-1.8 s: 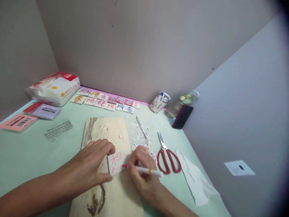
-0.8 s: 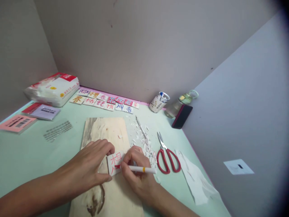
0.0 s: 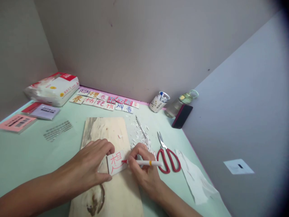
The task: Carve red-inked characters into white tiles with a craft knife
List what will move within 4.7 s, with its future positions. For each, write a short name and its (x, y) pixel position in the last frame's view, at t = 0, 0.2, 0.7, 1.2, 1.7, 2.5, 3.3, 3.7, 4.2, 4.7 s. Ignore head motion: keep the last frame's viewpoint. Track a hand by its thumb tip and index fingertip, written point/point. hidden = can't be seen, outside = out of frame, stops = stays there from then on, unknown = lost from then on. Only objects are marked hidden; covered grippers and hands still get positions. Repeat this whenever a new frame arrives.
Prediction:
white marker with red tip and yellow band: (143, 163) (142, 163) (147, 160) (141, 162) (169, 152) (149, 171) outside outside outside outside
small white marker cap: hidden hidden hidden hidden hidden hidden outside outside (114, 215) outside
left hand: (104, 173)/(110, 160) (104, 173)/(110, 159) (103, 172)/(110, 159) (103, 172)/(110, 160) (102, 172)/(110, 159) (132, 191)/(130, 180) outside outside outside/(119, 216) outside
right hand: (131, 155)/(135, 166) (131, 156)/(134, 166) (133, 154)/(137, 163) (128, 157)/(132, 165) (150, 143)/(149, 149) (147, 171)/(142, 172) outside outside (173, 213)/(137, 213) outside/(125, 211)

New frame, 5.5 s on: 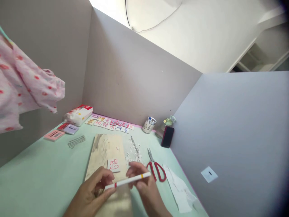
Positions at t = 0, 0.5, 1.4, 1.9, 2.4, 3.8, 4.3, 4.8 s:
white marker with red tip and yellow band: (128, 180) (116, 176) (148, 129) (154, 116) hidden hidden hidden hidden
small white marker cap: (110, 187) (104, 179) hidden hidden hidden hidden hidden hidden
left hand: (115, 184)/(112, 185) (110, 178)/(107, 181) (103, 167)/(103, 166) unknown
right hand: (136, 184)/(130, 164) (120, 180)/(117, 167) (143, 123)/(145, 122) (151, 112)/(153, 111) (147, 135)/(149, 133) (149, 162)/(144, 161) (135, 184)/(131, 179) (147, 162)/(142, 160)

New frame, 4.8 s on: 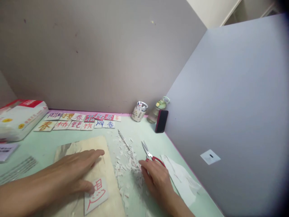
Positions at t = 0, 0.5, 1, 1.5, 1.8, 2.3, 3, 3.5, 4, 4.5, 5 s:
white tile with red character 想: (96, 195) (97, 194) (100, 188) (100, 189) (100, 188) (106, 182) (104, 182) (103, 184) stops
silver craft knife: (125, 141) (122, 137) (139, 150) (129, 176) (130, 187) (139, 183) (131, 201) (124, 203) stops
left hand: (98, 172)/(104, 150) (94, 203)/(101, 175) (83, 202)/(102, 179) (77, 198)/(104, 179) (83, 190)/(105, 181) (90, 197)/(101, 173) (90, 188)/(114, 170) (92, 185)/(114, 173) (93, 186)/(114, 172) (95, 185)/(114, 172) (96, 184)/(112, 171)
right hand: (145, 167)/(137, 166) (125, 141)/(122, 137) (134, 145)/(127, 142) (124, 174)/(117, 174) (114, 181)/(115, 188) (118, 174)/(120, 180) (112, 186)/(111, 194) (107, 189)/(106, 200) stops

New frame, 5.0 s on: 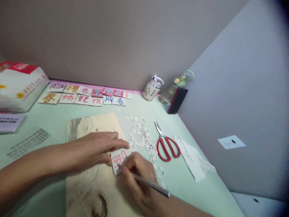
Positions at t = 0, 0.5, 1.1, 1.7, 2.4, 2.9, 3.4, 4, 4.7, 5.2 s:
white tile with red character 想: (119, 161) (120, 161) (119, 161) (118, 161) (118, 162) (116, 161) (114, 168) (113, 170) (115, 169) (114, 174)
silver craft knife: (145, 181) (146, 182) (147, 183) (147, 192) (143, 199) (150, 197) (151, 189) (150, 190) (136, 204) (136, 201)
left hand: (112, 158)/(126, 148) (112, 158)/(125, 150) (107, 165)/(119, 155) (104, 165)/(117, 154) (105, 165)/(115, 155) (104, 169)/(113, 155) (100, 175)/(115, 155) (95, 180)/(111, 154) (101, 172)/(113, 155) (112, 159)/(115, 167)
right hand: (126, 168)/(128, 178) (127, 168)/(128, 178) (128, 168)/(130, 179) (128, 170)/(132, 180) (127, 175)/(129, 187) (129, 173)/(134, 184) (130, 168)/(136, 179) (129, 167)/(135, 178) (126, 172)/(124, 188) (129, 173)/(126, 189)

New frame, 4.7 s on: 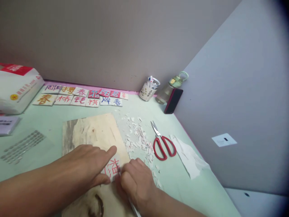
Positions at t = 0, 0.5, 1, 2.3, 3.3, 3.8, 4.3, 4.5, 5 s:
white tile with red character 想: (112, 169) (111, 174) (112, 168) (112, 170) (114, 173) stops
silver craft knife: (131, 202) (131, 199) (142, 193) (147, 179) (148, 174) (148, 179) (148, 181) (148, 181) (147, 176)
left hand: (98, 172)/(110, 156) (109, 159)/(112, 167) (100, 164)/(110, 157) (99, 179)/(116, 155) (95, 181)/(118, 161) (96, 178)/(117, 162) (97, 177)/(118, 162) (99, 175)/(119, 161) (93, 182)/(109, 168)
right hand: (122, 171)/(120, 187) (125, 172)/(122, 188) (123, 170)/(127, 181) (127, 168)/(134, 175) (126, 169)/(134, 172) (125, 167)/(133, 172) (124, 168)/(133, 174) (124, 167)/(133, 174) (123, 166)/(132, 172)

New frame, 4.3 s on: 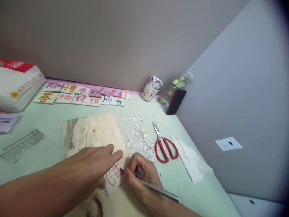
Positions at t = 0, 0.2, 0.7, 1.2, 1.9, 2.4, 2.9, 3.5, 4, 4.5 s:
silver craft knife: (150, 185) (150, 186) (148, 180) (148, 184) (130, 203) (130, 201) (129, 194) (130, 191) (131, 191) (137, 193)
left hand: (96, 179)/(118, 163) (99, 177)/(119, 162) (92, 184)/(109, 169) (100, 178)/(110, 170) (96, 172)/(104, 172) unknown
right hand: (125, 170)/(134, 177) (125, 170)/(134, 177) (124, 169)/(132, 175) (122, 170)/(132, 178) (124, 178)/(122, 195) (126, 177)/(122, 193) (124, 178)/(121, 189) (125, 171)/(124, 188) (126, 171)/(125, 189) (125, 173)/(127, 184)

